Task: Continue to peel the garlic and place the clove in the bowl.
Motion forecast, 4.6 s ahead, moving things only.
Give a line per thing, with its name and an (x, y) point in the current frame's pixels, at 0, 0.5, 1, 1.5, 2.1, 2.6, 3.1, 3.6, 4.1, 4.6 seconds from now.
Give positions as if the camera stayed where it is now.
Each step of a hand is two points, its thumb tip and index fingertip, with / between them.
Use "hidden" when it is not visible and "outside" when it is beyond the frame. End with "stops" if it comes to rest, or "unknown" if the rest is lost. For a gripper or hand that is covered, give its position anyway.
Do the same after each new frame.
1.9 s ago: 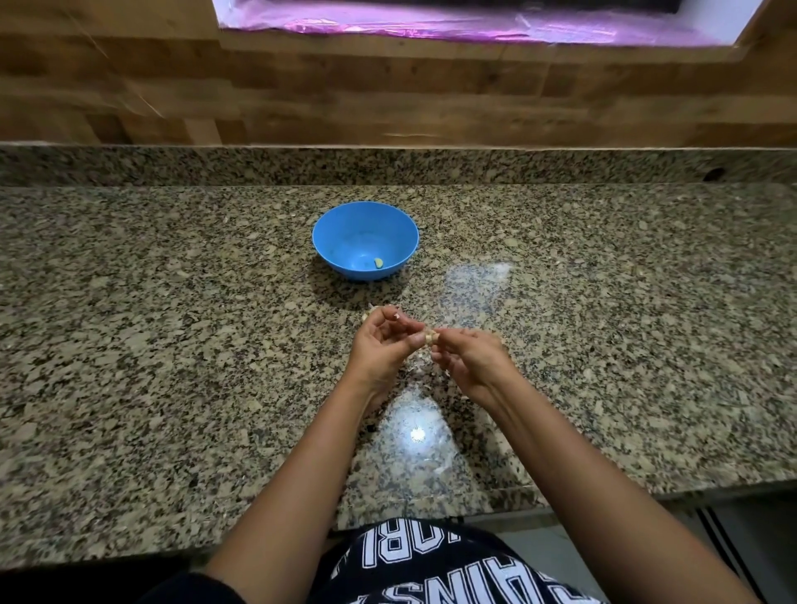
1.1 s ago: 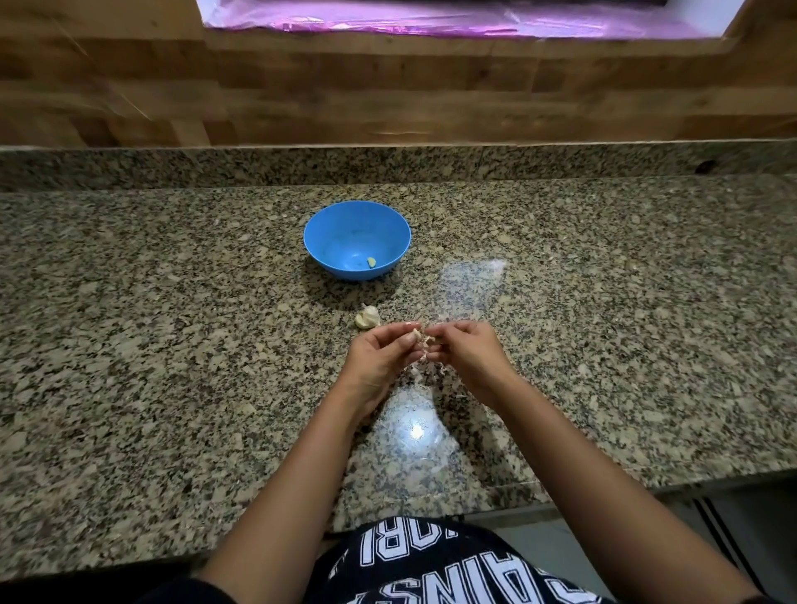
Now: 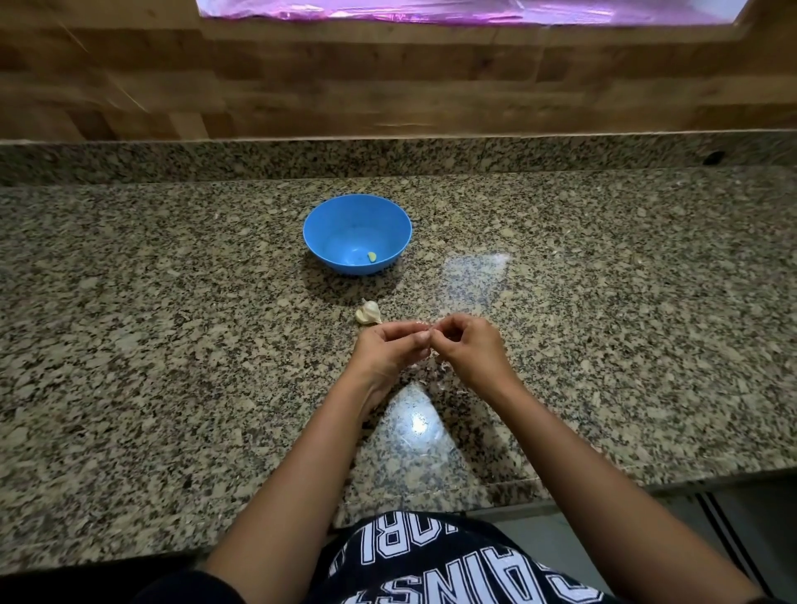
left hand: (429, 338)/(428, 329) (419, 345)/(418, 318) (433, 342)/(419, 312) (433, 346)/(425, 317) (429, 346)/(426, 324) (431, 341)/(432, 332) (423, 333)/(427, 326) (421, 332)/(423, 325) (428, 336)/(429, 328) (433, 337)/(432, 331)

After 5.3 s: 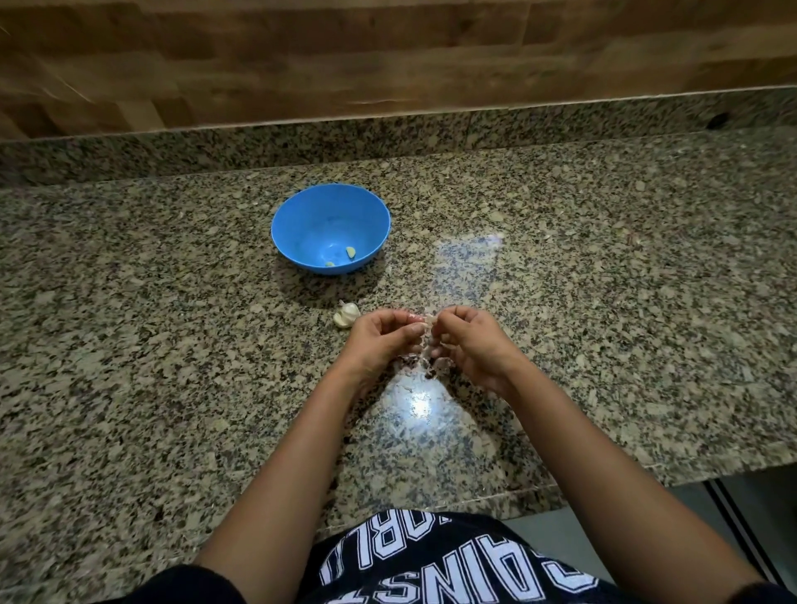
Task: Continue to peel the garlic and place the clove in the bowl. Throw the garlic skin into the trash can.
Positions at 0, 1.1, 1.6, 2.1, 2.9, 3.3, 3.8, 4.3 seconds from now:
bunch of papery garlic skins: (435, 336) (487, 344) (494, 365) (404, 381) outside outside outside hidden
left hand: (421, 331)/(423, 325) (473, 376)/(411, 318) (453, 387)/(463, 356) (361, 395)/(361, 381) outside outside outside outside
right hand: (431, 319)/(433, 329) (483, 345)/(488, 338) (499, 359)/(488, 361) (405, 382)/(398, 384) outside outside outside outside

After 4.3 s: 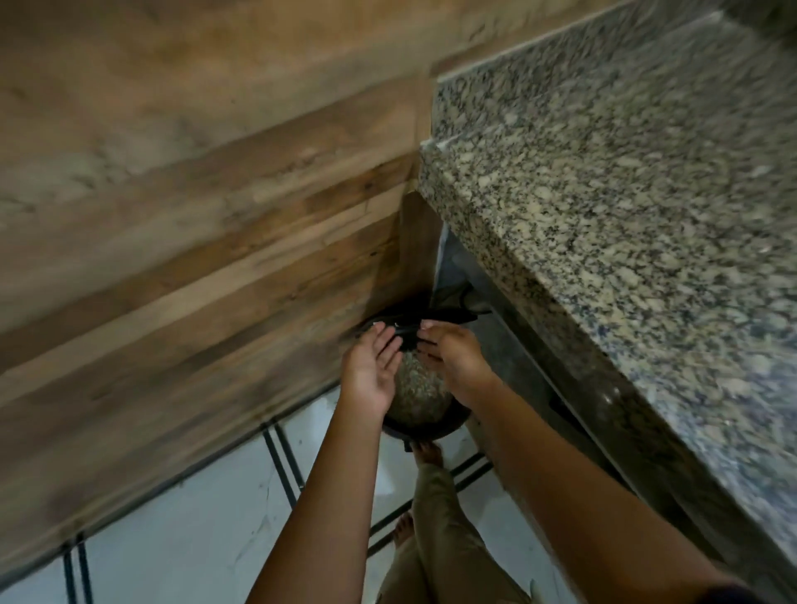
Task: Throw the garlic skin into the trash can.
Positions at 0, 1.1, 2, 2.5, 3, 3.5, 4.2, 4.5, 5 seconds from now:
left hand: (378, 328)/(386, 325) outside outside outside outside outside outside outside outside
right hand: (423, 329)/(415, 323) outside outside outside outside outside outside outside outside

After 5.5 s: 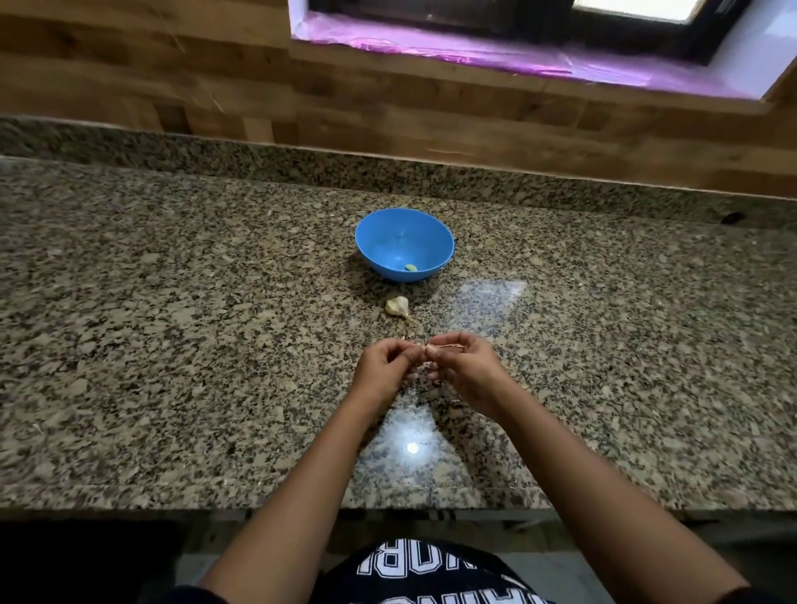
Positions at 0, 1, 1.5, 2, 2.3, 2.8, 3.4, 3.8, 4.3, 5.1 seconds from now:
small garlic clove: (425, 351) (443, 352) (430, 357) (433, 363) (451, 378) (445, 368) (450, 364) (458, 364) (451, 361) (462, 358)
left hand: (418, 348)/(422, 352) (437, 334)/(441, 356) (423, 345)/(421, 360) (428, 351)/(425, 364) (434, 366)/(433, 367) (442, 366)/(440, 363) (447, 365)/(446, 370) (437, 363)/(440, 361) (447, 361)/(447, 358) (457, 358)/(455, 348)
right hand: (426, 351)/(429, 345) (444, 349)/(439, 365) (441, 357)/(441, 373) (443, 363)/(445, 370) (451, 374)/(450, 376) (447, 367)/(448, 369) (453, 366)/(450, 363) (457, 367)/(449, 360) (458, 366)/(446, 362) (461, 361)/(452, 354)

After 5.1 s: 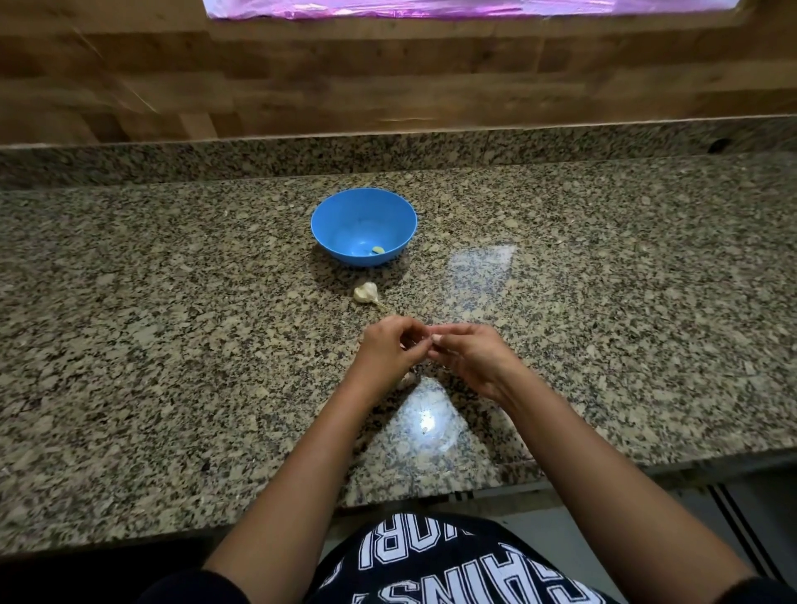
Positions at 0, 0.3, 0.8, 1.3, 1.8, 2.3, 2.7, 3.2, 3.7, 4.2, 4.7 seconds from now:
small garlic clove: (435, 339) (438, 341) (427, 332) (424, 328) (446, 324) (441, 302) (436, 313) (427, 307) (432, 305) (428, 315) (433, 317)
left hand: (429, 339)/(427, 329) (430, 336)/(428, 334) (420, 324)/(424, 333) (421, 322)/(430, 329) (418, 314)/(422, 321) (423, 308)/(428, 304) (433, 309)/(430, 302) (425, 303)/(420, 307) (426, 306)/(429, 297) (413, 301)/(412, 301) (417, 309)/(416, 307)
right hand: (434, 342)/(423, 337) (438, 340)/(425, 340) (435, 336)/(424, 328) (425, 331)/(426, 316) (446, 323)/(433, 308) (440, 304)/(448, 276) (429, 311)/(447, 285) (427, 310)/(438, 283) (433, 305)/(447, 280) (431, 312)/(434, 296) (436, 315)/(440, 307)

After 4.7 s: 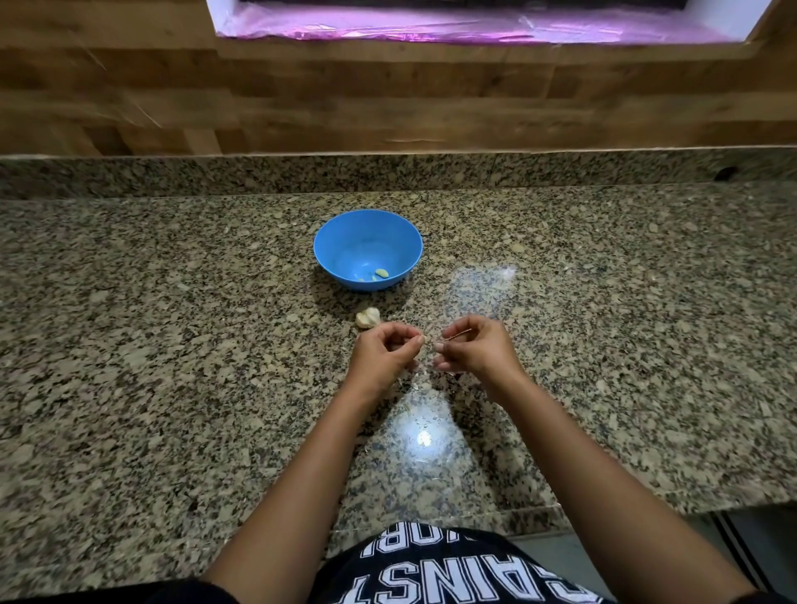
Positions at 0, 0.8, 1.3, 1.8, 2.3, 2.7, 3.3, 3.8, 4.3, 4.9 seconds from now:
bits of papery garlic skin: hidden (417, 342) (414, 334) (371, 370) (401, 389) (435, 385) (450, 377) (463, 374) (481, 374) (374, 398)
left hand: (422, 339)/(420, 337) (422, 340)/(415, 333) (423, 333)/(416, 328) (369, 372)/(371, 359) (378, 391)/(375, 365) (432, 414)/(386, 357) (440, 384)/(422, 344) (445, 370)/(410, 330) (464, 384)/(465, 354) (328, 404)/(330, 390)
right hand: (441, 345)/(445, 337) (442, 341)/(444, 314) (443, 312)/(444, 266) (420, 381)/(430, 343) (404, 399)/(396, 377) (438, 385)/(431, 376) (463, 382)/(451, 371) (474, 376)/(459, 369) (492, 379)/(478, 370) (381, 399)/(365, 399)

